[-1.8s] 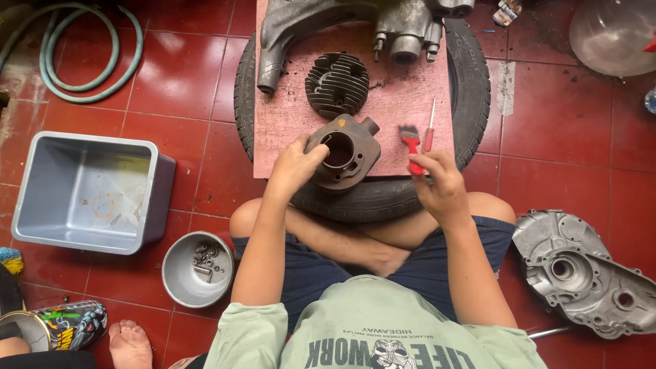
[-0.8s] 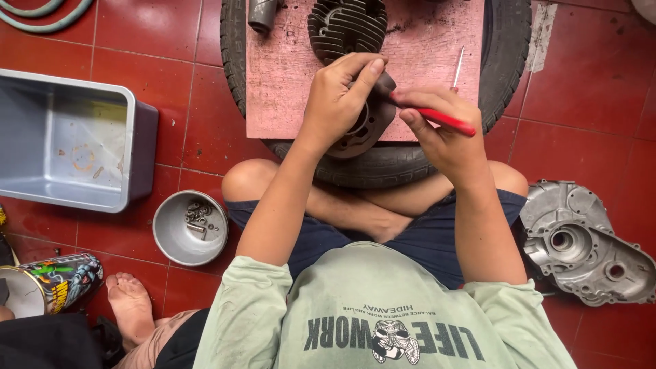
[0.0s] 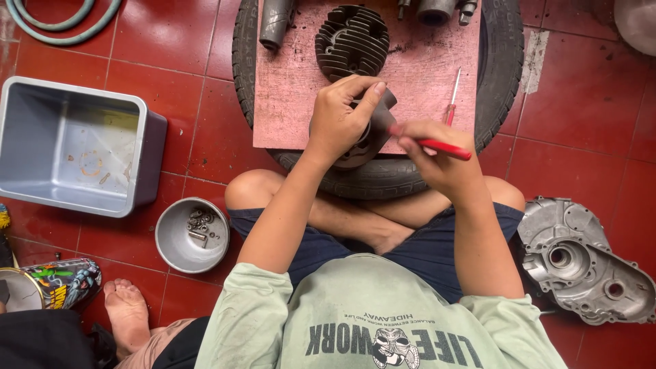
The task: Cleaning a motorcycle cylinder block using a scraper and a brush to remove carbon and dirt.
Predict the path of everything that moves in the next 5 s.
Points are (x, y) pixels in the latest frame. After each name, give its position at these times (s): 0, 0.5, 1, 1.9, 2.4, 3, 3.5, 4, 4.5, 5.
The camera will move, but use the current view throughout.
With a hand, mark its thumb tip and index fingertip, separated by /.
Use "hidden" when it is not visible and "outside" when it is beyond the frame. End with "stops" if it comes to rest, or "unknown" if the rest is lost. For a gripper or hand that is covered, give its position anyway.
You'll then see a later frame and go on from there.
red-handled paintbrush: (424, 142) (426, 154) (435, 137) (428, 155) (435, 165) (429, 161) (436, 140) (423, 151) (430, 143) (423, 143)
left hand: (380, 85)/(387, 90) (382, 115)/(383, 109) (380, 93)/(378, 99) (360, 93)/(381, 97) (372, 93)/(386, 101) (388, 104)/(374, 95) (381, 107)/(376, 97) (381, 85)/(370, 74) (392, 103)/(389, 92) (392, 86)/(395, 79)
right hand: (394, 139)/(397, 140) (396, 155)/(393, 152) (414, 134)/(410, 131) (408, 146)/(406, 146) (410, 163)/(405, 166) (404, 158)/(400, 160) (417, 133)/(413, 134) (399, 149)/(396, 149) (408, 137)/(406, 139) (407, 136)/(406, 133)

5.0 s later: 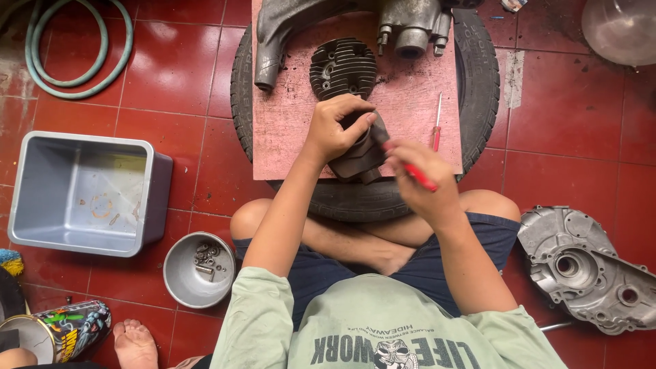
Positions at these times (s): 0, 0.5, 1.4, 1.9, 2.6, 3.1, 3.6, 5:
red-handled paintbrush: (404, 164) (402, 173) (387, 178) (380, 194) (408, 166) (407, 164) (398, 176) (435, 133)
left hand: (373, 116)/(375, 110) (346, 109)/(351, 97) (298, 120)/(343, 103) (323, 123)/(348, 109) (325, 131)/(351, 98) (328, 130)/(352, 98) (358, 121)/(355, 101) (380, 129)/(356, 96)
right hand: (388, 159)/(387, 156) (378, 173)/(376, 172) (371, 174)/(370, 167) (363, 192)/(361, 186) (381, 164)/(381, 163) (387, 155)/(387, 153) (375, 177)/(373, 177) (425, 124)/(421, 130)

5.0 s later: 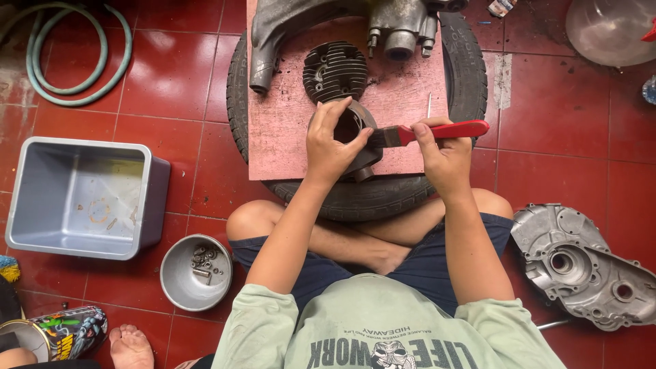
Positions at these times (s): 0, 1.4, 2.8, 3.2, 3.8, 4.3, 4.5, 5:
red-handled paintbrush: (426, 132) (428, 131) (411, 120) (385, 113) (364, 112) (373, 114) (360, 115) (362, 127)
left hand: (374, 130)/(350, 99) (352, 102)/(363, 94) (339, 105)/(359, 99) (331, 103)/(358, 96) (328, 101)/(357, 96) (322, 100)/(355, 96) stops
right hand: (417, 124)/(413, 130) (415, 123)/(410, 130) (396, 114)/(399, 124) (371, 111)/(376, 112) (354, 111)/(357, 110) (356, 108)/(367, 114) (340, 120)/(344, 117) (356, 128)/(358, 124)

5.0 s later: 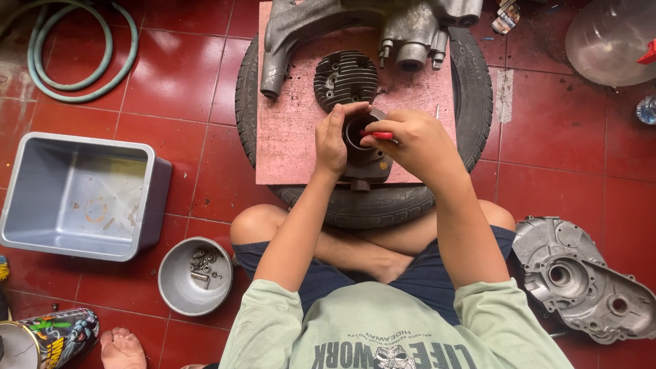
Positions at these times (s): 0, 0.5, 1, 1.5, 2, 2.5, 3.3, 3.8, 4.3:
red-handled paintbrush: (376, 135) (377, 136) (383, 121) (392, 124) (399, 124) (375, 132) (382, 114) (372, 124) (368, 143)
right hand: (370, 136)/(373, 132) (369, 138)/(370, 133) (373, 117)/(376, 119) (392, 107)/(394, 116) (405, 103)/(405, 113) (369, 134)/(373, 129) (373, 99)/(381, 124) (360, 123)/(372, 132) (361, 145)/(361, 137)

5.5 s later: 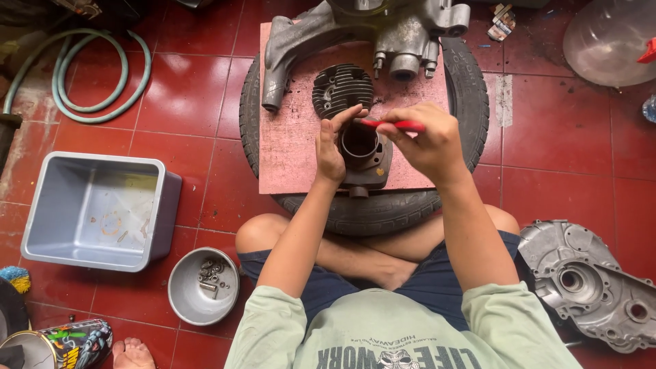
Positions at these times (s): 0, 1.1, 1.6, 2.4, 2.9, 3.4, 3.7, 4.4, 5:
red-handled paintbrush: (390, 125) (382, 119) (375, 127) (370, 125) (377, 126) (422, 163) (430, 174) (437, 179) (438, 168)
left hand: (324, 121)/(363, 105) (330, 120)/(367, 111) (330, 120)/(367, 112) (334, 121)/(364, 110) (339, 120)/(366, 107) (341, 120)/(366, 108) (347, 126)/(363, 109) (390, 132)/(391, 122) (379, 129)/(379, 119)
right hand: (379, 126)/(383, 121) (369, 119)/(375, 116) (364, 128)/(371, 127) (360, 112)/(373, 127) (366, 116)/(376, 126) (420, 152)/(426, 159) (425, 162)/(423, 171) (440, 164)/(439, 177) (454, 162)/(449, 165)

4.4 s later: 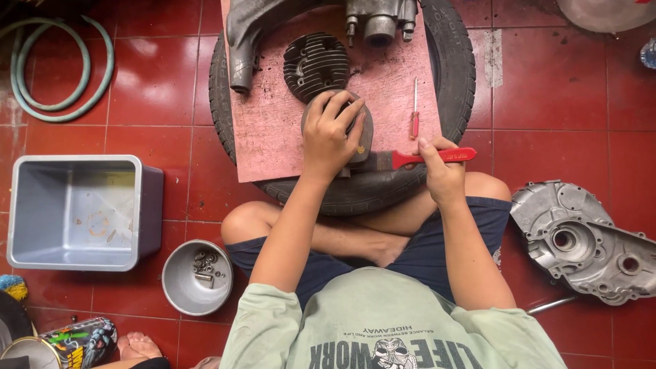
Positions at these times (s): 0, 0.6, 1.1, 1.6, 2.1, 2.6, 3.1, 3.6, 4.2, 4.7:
grey metal cylinder block: (343, 131) (339, 134) (340, 133) (342, 137) (338, 139) (336, 141) (334, 140) (330, 134) (334, 141) (334, 135)
red-handled paintbrush: (418, 158) (418, 145) (413, 162) (426, 139) (422, 141) (429, 143) (419, 155) (421, 150) (414, 153) (404, 159)
left hand: (363, 113)/(363, 101) (352, 110)/(351, 99) (352, 114)/(352, 104) (356, 129)/(347, 102) (351, 119)/(344, 107) (349, 132)/(347, 116) (349, 121)/(340, 111) (343, 120)/(341, 116) (354, 137)/(347, 124) (348, 125)/(344, 115)
right hand: (420, 141)/(421, 155) (434, 139)/(430, 141) (423, 146)/(419, 153) (443, 131)/(437, 136) (433, 122)/(428, 137) (447, 126)/(437, 140) (430, 138)/(422, 152) (440, 131)/(432, 146) (428, 137)/(421, 152) (415, 143)/(414, 155)

